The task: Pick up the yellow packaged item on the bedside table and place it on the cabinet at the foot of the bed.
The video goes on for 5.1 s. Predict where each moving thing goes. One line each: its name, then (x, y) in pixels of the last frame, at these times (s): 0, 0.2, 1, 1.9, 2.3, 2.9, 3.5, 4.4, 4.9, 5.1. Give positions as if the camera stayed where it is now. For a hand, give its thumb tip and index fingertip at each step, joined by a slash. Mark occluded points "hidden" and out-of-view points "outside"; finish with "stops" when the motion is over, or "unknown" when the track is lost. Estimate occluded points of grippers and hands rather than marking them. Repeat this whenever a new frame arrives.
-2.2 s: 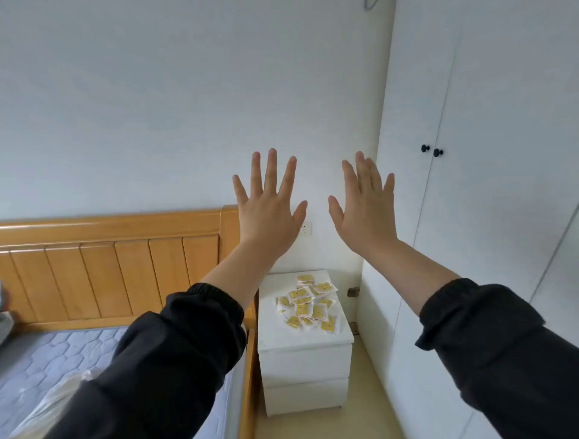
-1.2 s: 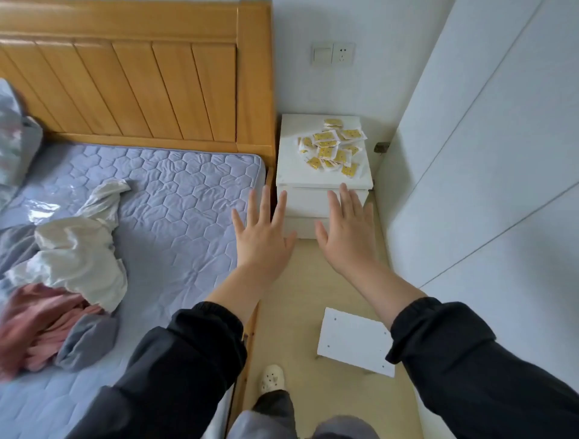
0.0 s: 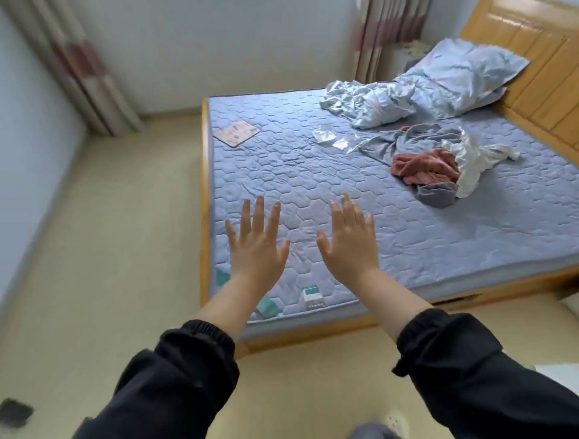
left hand: (288, 237)/(276, 198) (189, 235)/(171, 197) (47, 126)/(32, 105) (100, 45)/(99, 37) (146, 22)/(143, 12) (187, 4)/outside (269, 8)/(274, 0) outside (408, 8)/(414, 3) (414, 16)/(418, 11)
right hand: (318, 232)/(332, 205) (217, 226)/(231, 198) (71, 123)/(82, 106) (114, 44)/(124, 40) (154, 25)/(161, 20) (192, 9)/(201, 9) (273, 7)/(282, 3) outside (414, 11)/(422, 9) (418, 20)/(426, 20)

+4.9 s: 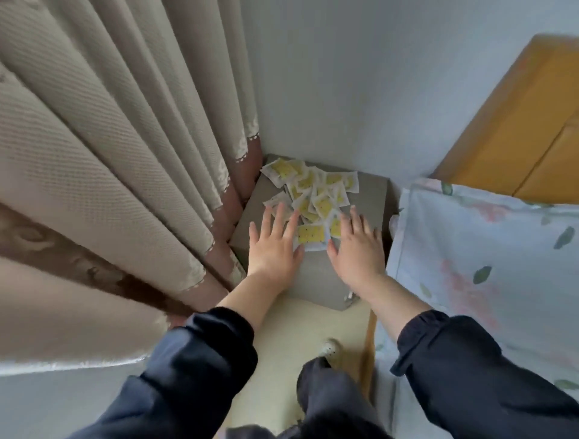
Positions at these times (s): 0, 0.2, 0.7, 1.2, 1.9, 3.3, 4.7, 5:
stack of yellow packets: (311, 235) (311, 235) (311, 235) (317, 244) (306, 230) (277, 220) (297, 274) (285, 338)
stack of yellow packets: (336, 226) (336, 226) (336, 226) (337, 230) (343, 229) (333, 222) (334, 290) (313, 371)
left hand: (301, 241)/(294, 206) (305, 219)/(297, 190) (313, 238)/(307, 216) (311, 241)/(310, 227) (304, 227)/(299, 226) (282, 222)/(274, 221) (297, 276)/(299, 268) (281, 340)/(288, 335)
right hand: (330, 238)/(342, 211) (332, 223)/(342, 202) (339, 228)/(348, 213) (340, 239)/(344, 224) (343, 229)/(345, 230) (330, 226)/(335, 225) (327, 291)/(335, 290) (308, 370)/(317, 364)

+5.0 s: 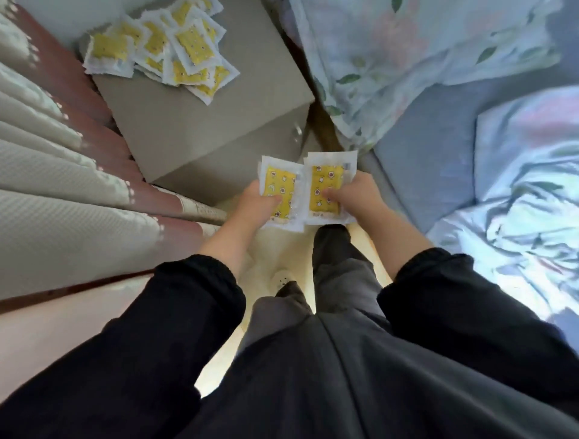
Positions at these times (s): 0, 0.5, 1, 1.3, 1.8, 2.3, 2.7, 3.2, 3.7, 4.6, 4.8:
stack of yellow packets: (281, 192) (419, 309) outside outside outside outside outside outside outside outside outside
stack of yellow packets: (327, 188) (455, 338) outside outside outside outside outside outside outside outside outside
left hand: (280, 197)/(281, 187) (415, 313)/(417, 303) outside outside outside outside outside outside outside outside outside
right hand: (322, 192)/(325, 182) (448, 342)/(454, 337) outside outside outside outside outside outside outside outside outside

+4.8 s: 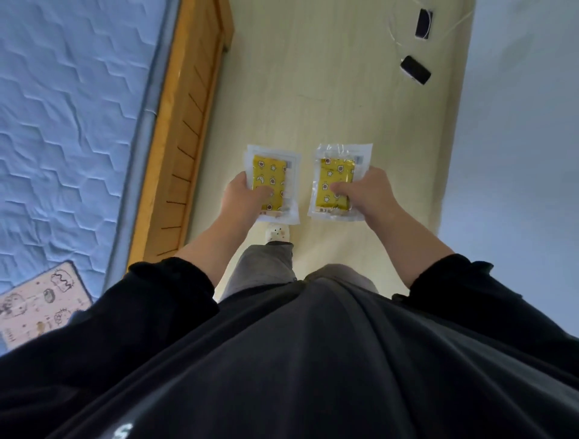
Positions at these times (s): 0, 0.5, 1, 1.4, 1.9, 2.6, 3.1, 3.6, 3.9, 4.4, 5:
stack of yellow packets: (271, 184) (277, 9) outside outside outside outside outside outside outside outside outside
stack of yellow packets: (337, 183) outside outside outside outside outside outside outside outside outside outside
left hand: (268, 189)/(266, 179) outside outside outside outside outside outside outside outside outside outside
right hand: (330, 190)/(336, 180) outside outside outside outside outside outside outside outside outside outside

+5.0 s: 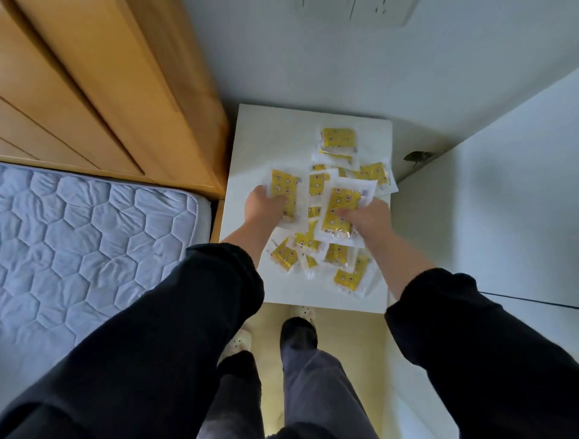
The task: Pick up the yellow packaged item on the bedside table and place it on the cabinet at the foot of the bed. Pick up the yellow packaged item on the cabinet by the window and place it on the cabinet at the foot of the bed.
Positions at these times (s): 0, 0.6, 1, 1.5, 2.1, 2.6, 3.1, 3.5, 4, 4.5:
stack of yellow packets: (285, 194) (285, 152) (285, 152) (285, 152) (285, 152) hidden hidden hidden hidden hidden
stack of yellow packets: (343, 211) (329, 176) (328, 175) (328, 175) (328, 175) hidden hidden hidden hidden hidden
left hand: (282, 195)/(272, 192) (287, 194)/(272, 166) (293, 197)/(278, 167) (230, 245)/(195, 198) unknown
right hand: (332, 212)/(345, 208) (325, 193)/(350, 179) (328, 199)/(343, 176) (266, 231)/(272, 191) outside unknown

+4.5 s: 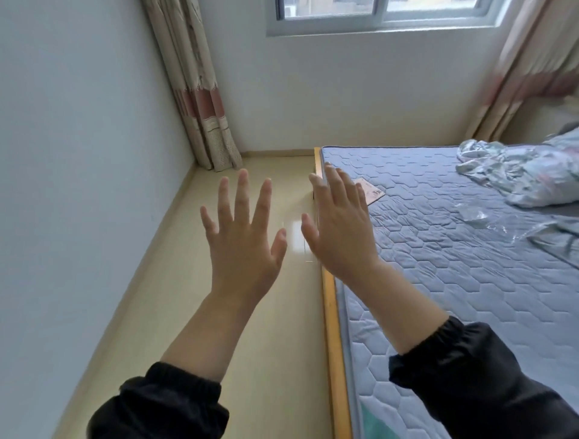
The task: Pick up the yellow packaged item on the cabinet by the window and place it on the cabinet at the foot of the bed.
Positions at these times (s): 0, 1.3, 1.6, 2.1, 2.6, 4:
left hand: (281, 229)/(265, 183) (231, 65)/(228, 48) (237, 46)/(238, 33) (286, 35)/(287, 20) (325, 26)/(330, 15) (508, 28)/(519, 21)
right hand: (306, 214)/(316, 179) (244, 70)/(247, 55) (251, 51)/(255, 38) (292, 36)/(299, 28) (331, 23)/(341, 19) (514, 26)/(528, 25)

